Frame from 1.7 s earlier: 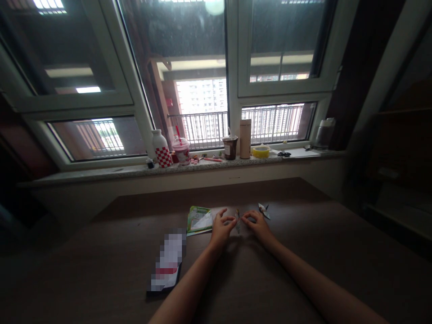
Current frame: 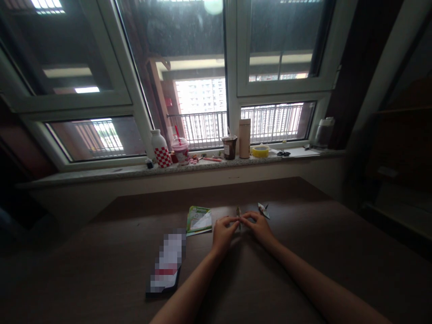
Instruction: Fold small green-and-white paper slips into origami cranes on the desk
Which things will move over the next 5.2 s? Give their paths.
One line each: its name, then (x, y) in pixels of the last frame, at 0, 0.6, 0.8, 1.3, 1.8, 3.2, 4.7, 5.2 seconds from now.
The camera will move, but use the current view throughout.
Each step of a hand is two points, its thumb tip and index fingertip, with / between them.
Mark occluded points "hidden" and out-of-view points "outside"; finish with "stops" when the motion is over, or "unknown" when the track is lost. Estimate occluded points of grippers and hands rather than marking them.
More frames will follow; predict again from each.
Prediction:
right hand: (241, 218)/(241, 220) (239, 220)/(240, 220) (239, 220)/(240, 220) (239, 220)/(240, 221) (240, 220)/(241, 220) (242, 222)/(243, 221) (240, 227)/(241, 227) (240, 229)/(239, 228)

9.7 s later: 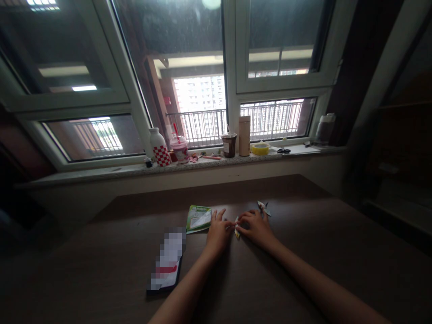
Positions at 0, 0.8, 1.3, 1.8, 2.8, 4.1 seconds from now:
left hand: (233, 226)/(235, 225) (232, 227)/(236, 225) (233, 226)/(236, 226) (235, 226)/(236, 228) (240, 235)/(237, 229) (240, 239)/(233, 223)
right hand: (236, 226)/(238, 226) (237, 233)/(238, 226) (237, 237)/(237, 225) (239, 226)/(237, 226) stops

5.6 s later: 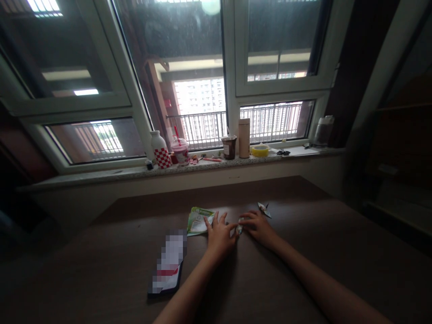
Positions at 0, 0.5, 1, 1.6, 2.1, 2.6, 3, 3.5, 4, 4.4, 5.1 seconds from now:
right hand: (244, 227)/(238, 224) (241, 227)/(243, 227) (241, 230)/(239, 225) (241, 227)/(240, 226) (242, 232)/(240, 227) (242, 235)/(241, 227) (242, 237)/(241, 227) (243, 237)/(241, 228) (242, 230)/(239, 232) stops

